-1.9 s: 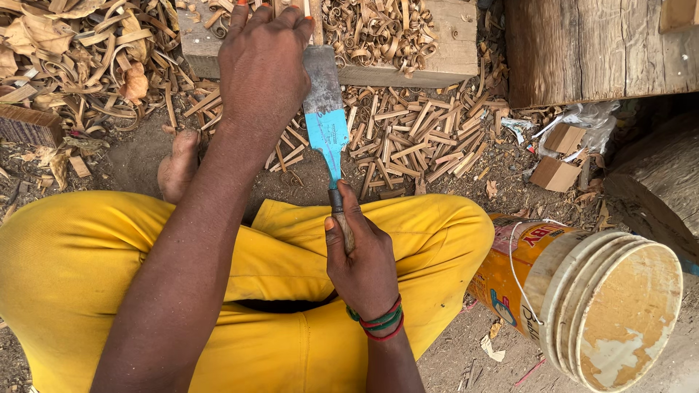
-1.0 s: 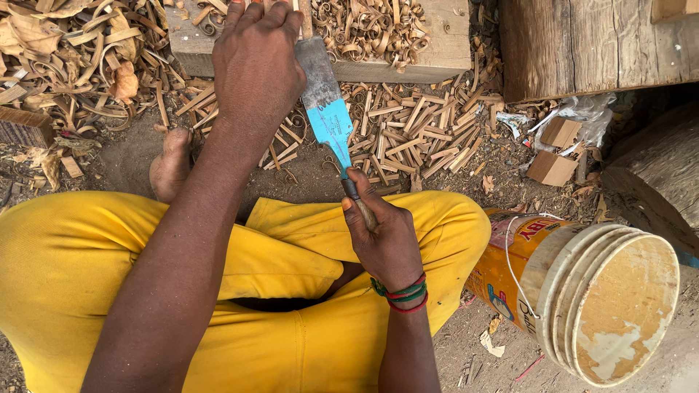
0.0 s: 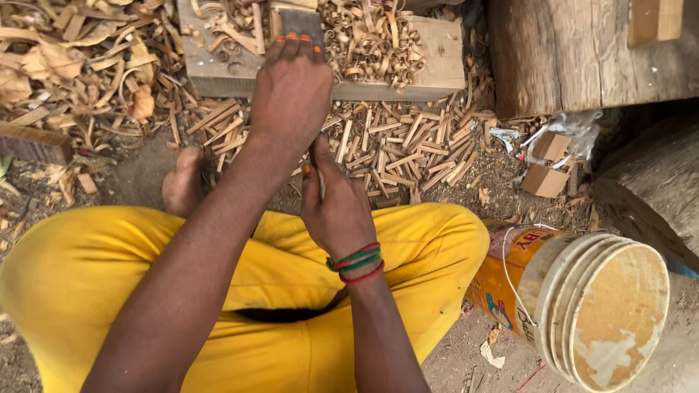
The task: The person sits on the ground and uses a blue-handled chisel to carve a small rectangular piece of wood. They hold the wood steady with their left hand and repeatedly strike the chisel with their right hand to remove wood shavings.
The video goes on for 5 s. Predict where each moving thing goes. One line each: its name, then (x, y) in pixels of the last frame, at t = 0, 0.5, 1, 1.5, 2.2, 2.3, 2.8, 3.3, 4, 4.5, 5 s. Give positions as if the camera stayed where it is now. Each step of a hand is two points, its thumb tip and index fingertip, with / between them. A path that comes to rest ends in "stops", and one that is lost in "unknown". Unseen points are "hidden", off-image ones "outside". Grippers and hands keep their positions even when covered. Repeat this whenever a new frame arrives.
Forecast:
blue chisel with wooden handle: (310, 115) (362, 145) (347, 154) (334, 147) (315, 110) (315, 106) (341, 152) (329, 151) (324, 156) (315, 128) (314, 91)
left hand: (309, 71)/(308, 51) (265, 35)/(286, 1) (287, 54)/(297, 23) (287, 45)/(300, 32) (314, 84)/(310, 69) (315, 80)/(312, 57) (303, 52)/(303, 39) (291, 52)/(302, 35) (324, 120)/(321, 109) (316, 85)/(314, 82) (319, 56)/(316, 45)
right hand: (312, 165)/(318, 128) (353, 207)/(368, 173) (346, 216)/(358, 184) (335, 212)/(342, 177) (314, 169)/(324, 134) (308, 163)/(317, 125) (343, 214)/(350, 181) (332, 216)/(338, 183) (324, 217)/(330, 178) (310, 186)/(316, 151) (313, 148)/(311, 113)

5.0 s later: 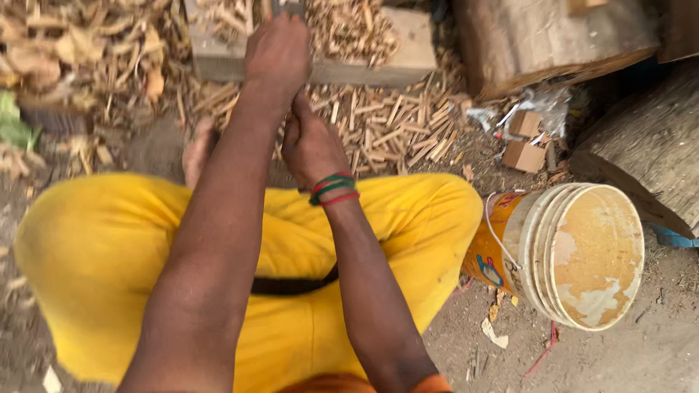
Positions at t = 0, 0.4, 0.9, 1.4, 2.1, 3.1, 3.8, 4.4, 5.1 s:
blue chisel with wooden handle: (295, 71) (329, 97) (326, 114) (311, 102) (305, 76) (324, 122) (325, 133) (379, 141) (492, 138)
left hand: (297, 47)/(295, 38) (231, 49)/(253, 14) (280, 48)/(287, 25) (279, 53)/(291, 32) (289, 51)/(290, 40) (285, 47)/(286, 34) (239, 74)/(249, 83) (245, 132)/(257, 100) (315, 158)/(313, 157)
right hand: (296, 112)/(292, 85) (318, 164)/(335, 122) (329, 170)/(336, 138) (314, 156)/(317, 123) (296, 124)/(301, 83) (321, 171)/(330, 145) (319, 180)/(327, 153) (372, 195)/(382, 163) (464, 189)/(486, 161)

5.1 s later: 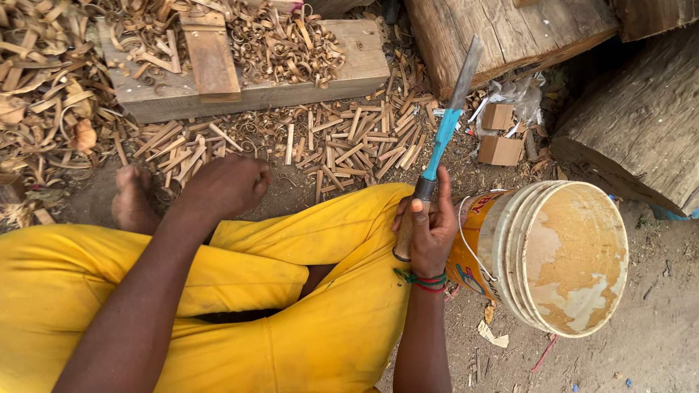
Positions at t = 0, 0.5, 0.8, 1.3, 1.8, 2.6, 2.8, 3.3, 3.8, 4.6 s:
blue chisel with wooden handle: (441, 142) (447, 136) (438, 133) (433, 135) (416, 136) (407, 138) (407, 137) (404, 131) (398, 132) (286, 160)
small tan wood strip: hidden hidden hidden (347, 135) (294, 119) (266, 88) (256, 85) (225, 59) (225, 55) (223, 52)
left hand: (262, 184)/(263, 183) (320, 160)/(319, 165) (351, 156)/(344, 152) (346, 137)/(353, 110) (290, 118)/(298, 82) (269, 100)/(261, 70) (257, 88)/(244, 49) (220, 62)/(213, 33) (206, 54)/(212, 30) (211, 83)/(226, 64)
right hand: (416, 201)/(442, 167) (424, 192)/(444, 158) (418, 190)/(435, 159) (413, 190)/(432, 159) (398, 189)/(425, 157) (394, 191)/(422, 159) (394, 189)/(421, 159) (392, 184)/(420, 155) (388, 184)/(416, 155) (283, 220)/(299, 183)

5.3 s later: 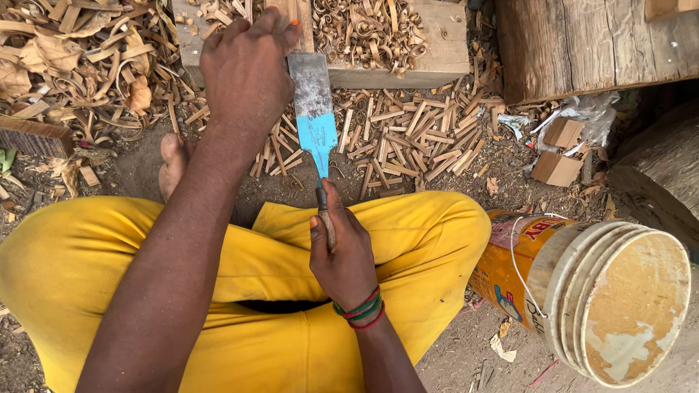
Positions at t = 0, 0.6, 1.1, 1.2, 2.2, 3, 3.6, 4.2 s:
blue chisel with wooden handle: (320, 155) (317, 153) (318, 152) (317, 153) (321, 140) (319, 152) (317, 148) (315, 127)
left hand: (271, 72)/(292, 33) (272, 64)/(291, 32) (270, 63)/(290, 33) (271, 61)/(288, 34) (269, 53)/(291, 29) (269, 57)/(286, 24) (268, 56)/(286, 21) (311, 114)/(307, 85)
right hand: (315, 223)/(329, 180) (312, 220)/(326, 182) (313, 220)/(326, 181) (313, 220)/(326, 182) (323, 207)/(328, 170) (323, 214)/(328, 181) (321, 210)/(325, 174) (309, 187)/(316, 150)

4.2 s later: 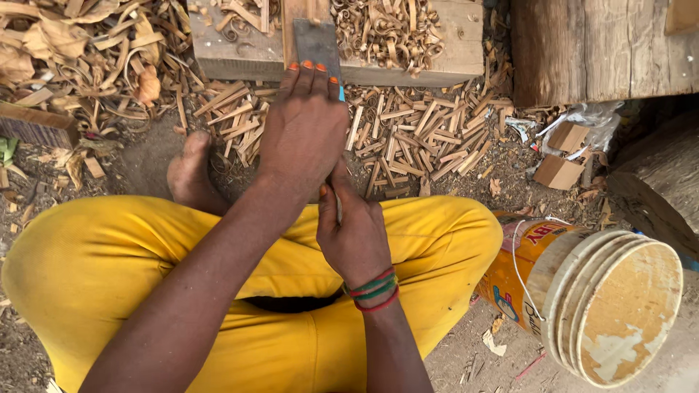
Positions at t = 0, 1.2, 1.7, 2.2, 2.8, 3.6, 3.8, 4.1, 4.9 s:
blue chisel with wooden handle: (329, 126) (355, 152) (346, 153) (347, 154) (337, 149) (342, 145) (345, 140) (346, 145) (330, 131)
left hand: (323, 111)/(319, 80) (298, 54)/(309, 36) (293, 51)/(307, 33) (285, 51)/(306, 36) (284, 57)/(309, 33) (286, 55)/(306, 27) (286, 56)/(306, 25) (284, 64)/(300, 27) (374, 112)/(403, 123)
right hand: (323, 188)/(331, 150) (347, 220)/(364, 178) (342, 224)/(356, 181) (341, 222)/(355, 183) (336, 220)/(348, 179) (344, 208)/(351, 179) (350, 203)/(355, 182) (354, 204)/(359, 182) (327, 188)/(336, 150)

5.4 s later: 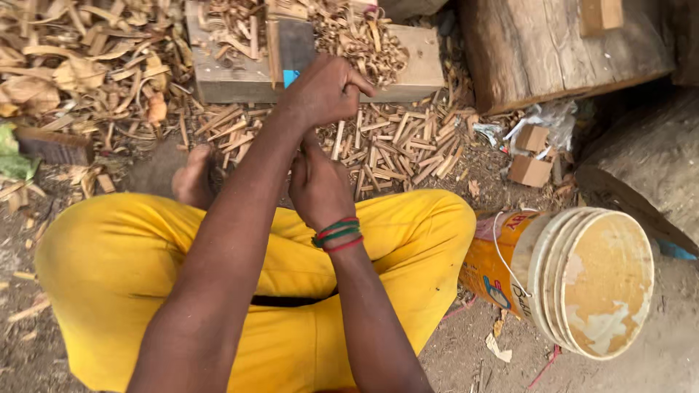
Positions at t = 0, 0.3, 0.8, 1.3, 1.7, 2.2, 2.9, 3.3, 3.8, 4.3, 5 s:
blue chisel with wooden handle: (303, 104) (343, 117) (353, 141) (341, 138) (341, 139) (340, 136) (325, 131) (325, 131) (327, 128) (323, 133) (323, 98)
left hand: (348, 76)/(379, 77) (249, 36)/(273, 24) (291, 55)/(305, 40) (296, 62)/(301, 47) (291, 60)/(297, 52) (284, 53)/(294, 46) (281, 63)/(294, 41) (280, 60)/(292, 40) (280, 61)/(293, 41) (324, 114)/(322, 95) (281, 53)/(298, 32)
right hand: (300, 147)/(303, 114) (331, 179)/(351, 135) (349, 201)/(362, 166) (341, 202)/(351, 162) (340, 202)/(350, 163) (339, 198)/(349, 161) (328, 194)/(336, 156) (328, 194)/(336, 157) (330, 189)/(336, 155) (324, 192)/(334, 152) (319, 147)/(332, 113)

